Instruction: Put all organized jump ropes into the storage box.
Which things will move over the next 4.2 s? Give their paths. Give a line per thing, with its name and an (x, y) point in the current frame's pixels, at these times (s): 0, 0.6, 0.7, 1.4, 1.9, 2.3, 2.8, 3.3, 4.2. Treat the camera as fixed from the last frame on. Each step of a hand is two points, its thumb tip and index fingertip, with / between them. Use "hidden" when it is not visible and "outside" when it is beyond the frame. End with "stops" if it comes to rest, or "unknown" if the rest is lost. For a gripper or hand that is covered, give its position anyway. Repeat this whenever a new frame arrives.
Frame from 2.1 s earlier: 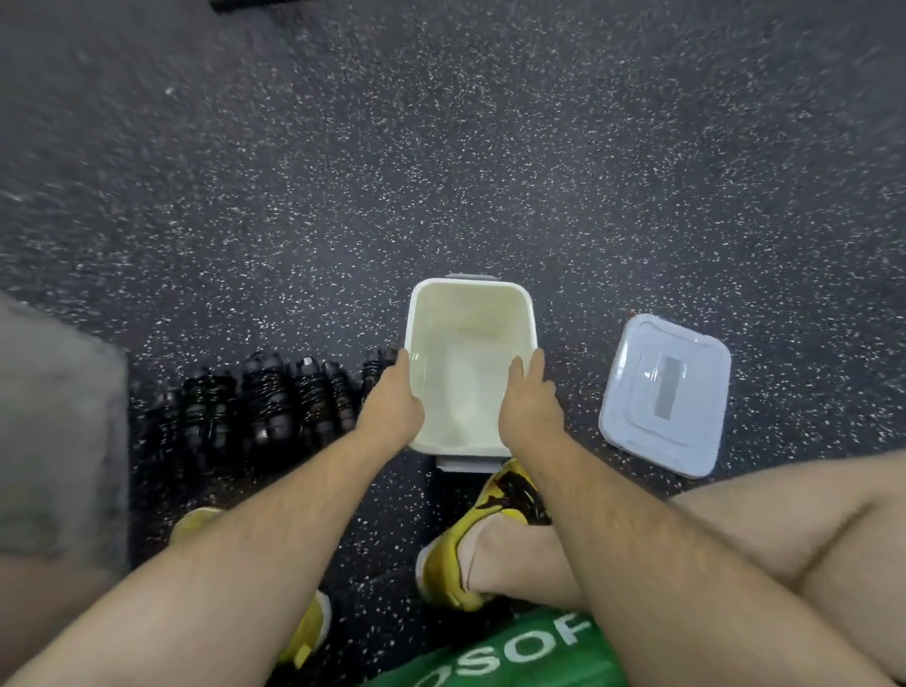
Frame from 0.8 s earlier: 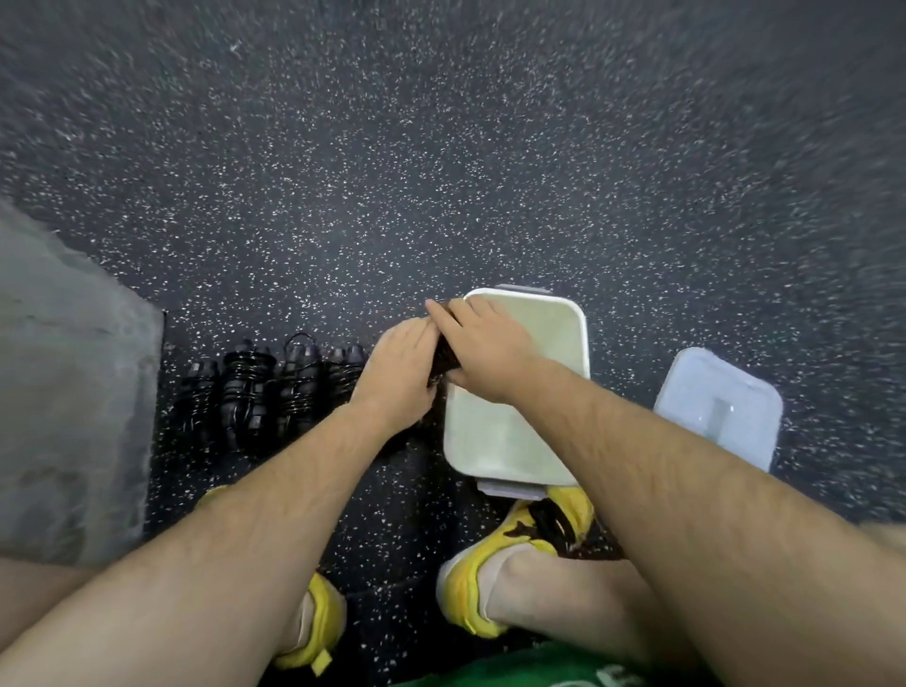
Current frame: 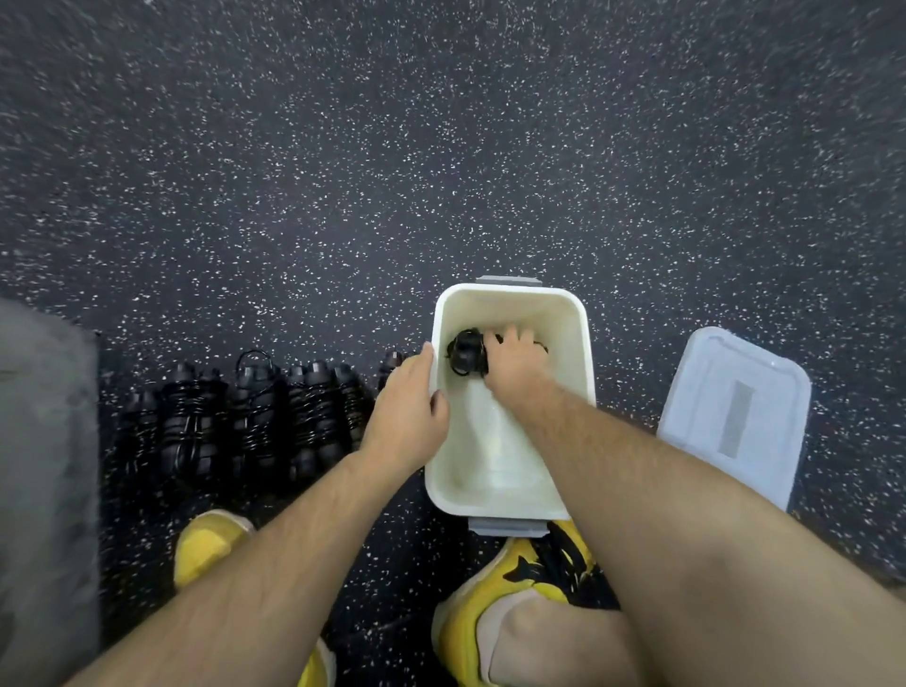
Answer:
coiled black jump rope: (314, 418) (318, 402) (307, 409) (394, 359) (491, 407) (492, 399) (492, 420) stops
coiled black jump rope: (353, 404) (353, 404) (353, 404) (353, 404) (353, 404) (353, 404) (353, 404) (352, 399) (493, 405)
left hand: (437, 392)/(433, 359) (337, 410)/(299, 397) (339, 425)/(285, 418) (401, 390)/(368, 317) (441, 403)/(435, 363) (441, 406)/(433, 362) (391, 415)/(344, 400) (373, 417)/(335, 408) (487, 442)/(478, 377)
right hand: (496, 368)/(491, 337) (352, 407)/(337, 373) (339, 421)/(314, 374) (414, 379)/(392, 300) (495, 424)/(493, 373) (509, 416)/(494, 376) (412, 374)/(412, 344) (382, 420)/(370, 394) (520, 435)/(499, 370)

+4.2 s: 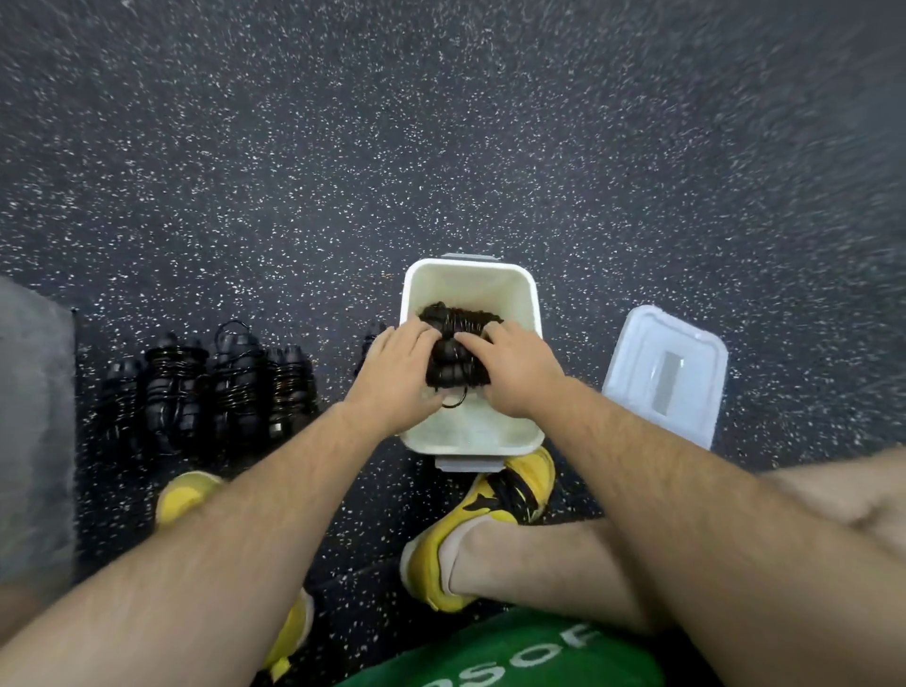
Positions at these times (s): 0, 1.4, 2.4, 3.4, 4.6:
coiled black jump rope: (456, 364) (448, 415) stops
coiled black jump rope: (367, 353) (364, 353) (445, 319) (468, 315) (468, 315)
coiled black jump rope: (239, 387) (239, 387) (239, 387) (239, 387) (271, 355)
left hand: (449, 389)/(442, 334) (375, 376)/(354, 359) (423, 322)/(395, 280) (326, 337)/(297, 306) (292, 386)/(253, 333)
right hand: (478, 384)/(460, 330) (389, 357)/(373, 332) (463, 345)/(449, 286) (336, 333)/(319, 287) (310, 367)/(273, 312)

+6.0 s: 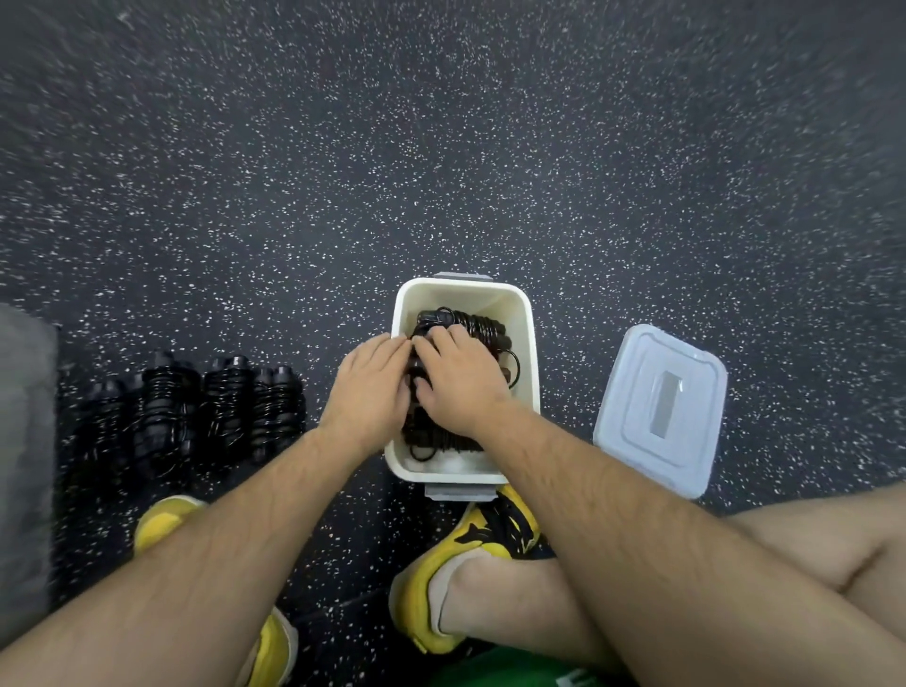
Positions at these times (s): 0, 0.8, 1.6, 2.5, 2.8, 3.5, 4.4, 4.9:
coiled black jump rope: (278, 412) (232, 391) (451, 432) (446, 439) (464, 423) (464, 423) (464, 423) hidden
coiled black jump rope: (167, 411) (167, 411) (167, 411) (167, 411) (167, 411) (172, 386) (471, 396) (458, 427)
left hand: (404, 374)/(408, 337) (304, 431)/(251, 388) (436, 453)/(442, 414) (420, 440)/(437, 410) (348, 408)/(353, 390) (179, 434)/(145, 401) (450, 425)/(442, 396) (427, 403)/(447, 400)
right hand: (419, 380)/(423, 344) (303, 410)/(280, 373) (452, 451)/(458, 407) (448, 444)/(453, 408) (363, 399)/(361, 382) (226, 405)/(190, 366) (502, 414)/(499, 384) (485, 443)/(491, 421)

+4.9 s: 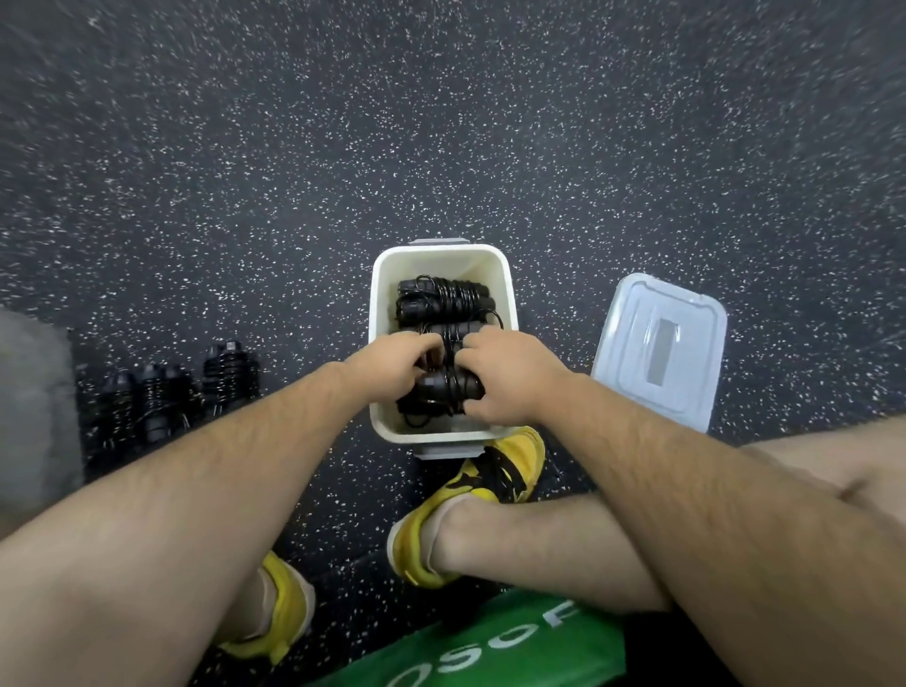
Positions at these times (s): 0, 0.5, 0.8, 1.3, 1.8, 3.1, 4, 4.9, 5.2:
coiled black jump rope: (443, 390) (427, 401) (427, 406) (434, 407) (436, 403) hidden (443, 419) stops
coiled black jump rope: (229, 380) (229, 380) (229, 380) (229, 380) (229, 380) (243, 331) (440, 292) stops
left hand: (412, 369)/(431, 364) (418, 363)/(434, 360) (414, 367)/(432, 367) (427, 404)/(438, 367) (434, 407)/(442, 367) (266, 368)/(224, 319) (435, 300)/(434, 261) (326, 299)/(322, 277) (186, 393)/(154, 374)
right hand: (463, 400)/(469, 380) (440, 418)/(436, 394) (447, 421)/(436, 403) (444, 417)/(436, 398) (447, 417)/(448, 382) (278, 358)/(235, 303) (437, 313)/(453, 262) (337, 321)/(334, 278) (182, 385)/(166, 344)

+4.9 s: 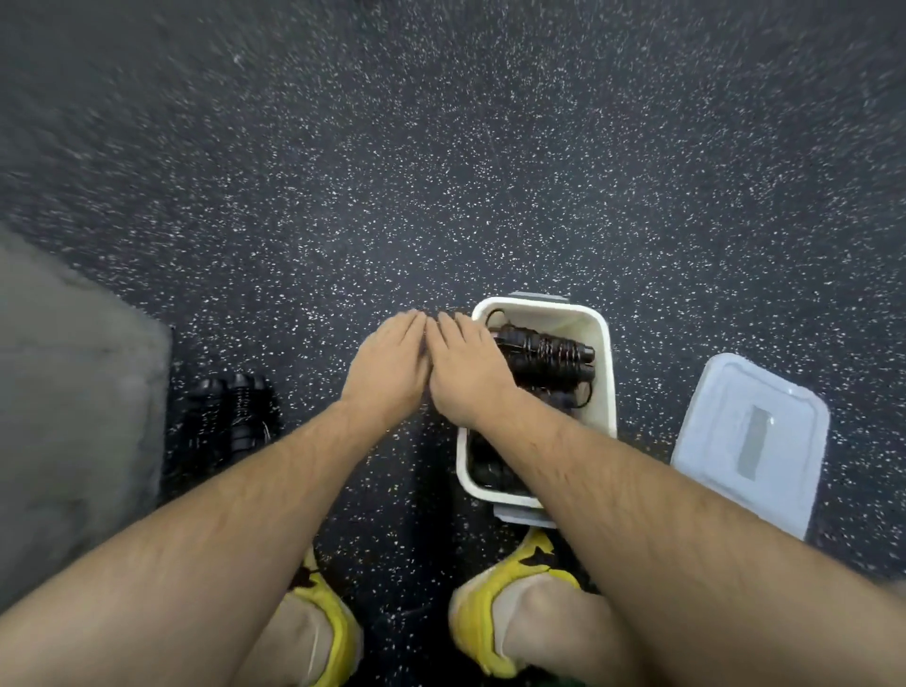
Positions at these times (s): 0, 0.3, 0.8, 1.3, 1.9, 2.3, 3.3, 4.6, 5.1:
coiled black jump rope: (249, 415) (258, 408) (274, 395) (493, 372) (542, 383) (530, 392) stops
coiled black jump rope: (207, 422) (207, 422) (207, 422) (207, 422) (207, 422) (207, 422) hidden (522, 429) (520, 452)
left hand: (428, 342)/(423, 318) (271, 410)/(245, 386) (284, 434)/(244, 395) (474, 383)/(494, 346) (540, 380)/(527, 343) (528, 376)/(523, 337) (229, 413)/(204, 381) (488, 458)/(510, 398) (499, 474)/(511, 413)
right hand: (434, 365)/(434, 320) (274, 404)/(265, 361) (296, 418)/(271, 370) (493, 411)/(508, 348) (549, 393)/(557, 343) (543, 370)/(554, 337) (252, 413)/(242, 370) (526, 467)/(537, 399) (545, 482)/(547, 431)

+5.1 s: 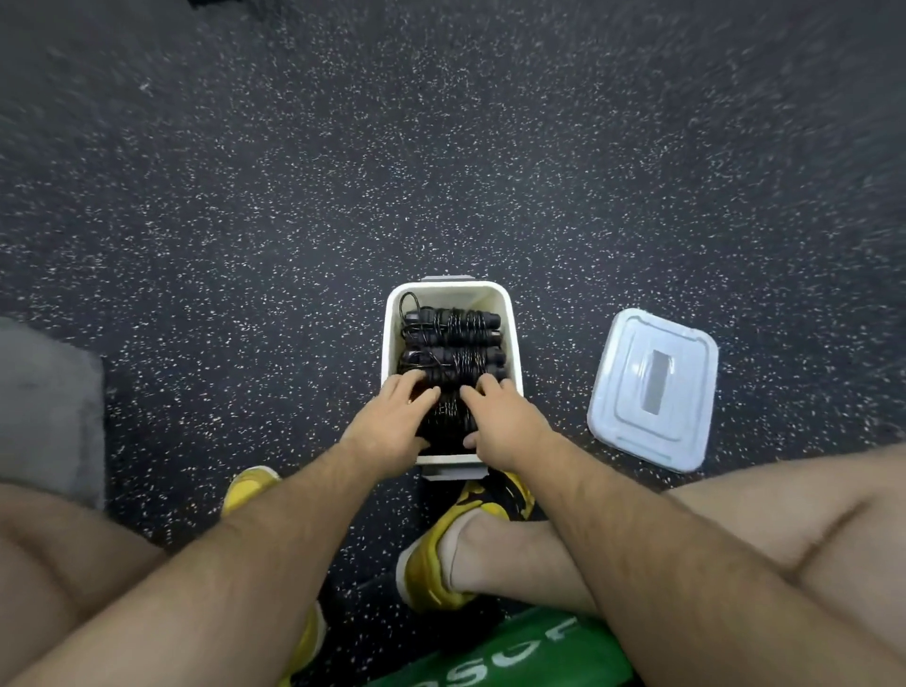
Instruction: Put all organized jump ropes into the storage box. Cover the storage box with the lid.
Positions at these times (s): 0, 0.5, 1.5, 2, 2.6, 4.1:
pale blue box lid: (654, 388) (654, 388) (654, 388) (655, 381) (644, 297) (453, 368)
coiled black jump rope: (447, 418) (456, 430) (485, 435) (485, 435) (485, 435) hidden
left hand: (426, 438)/(433, 383) (451, 371)/(442, 332) (564, 320)/(556, 316) (629, 370)/(630, 342) (634, 283)/(606, 254) (469, 350)/(464, 313)
right hand: (466, 439)/(465, 395) (465, 376)/(472, 338) (572, 313)/(582, 279) (645, 387)/(709, 369) (638, 287)/(719, 297) (442, 290)/(452, 266)

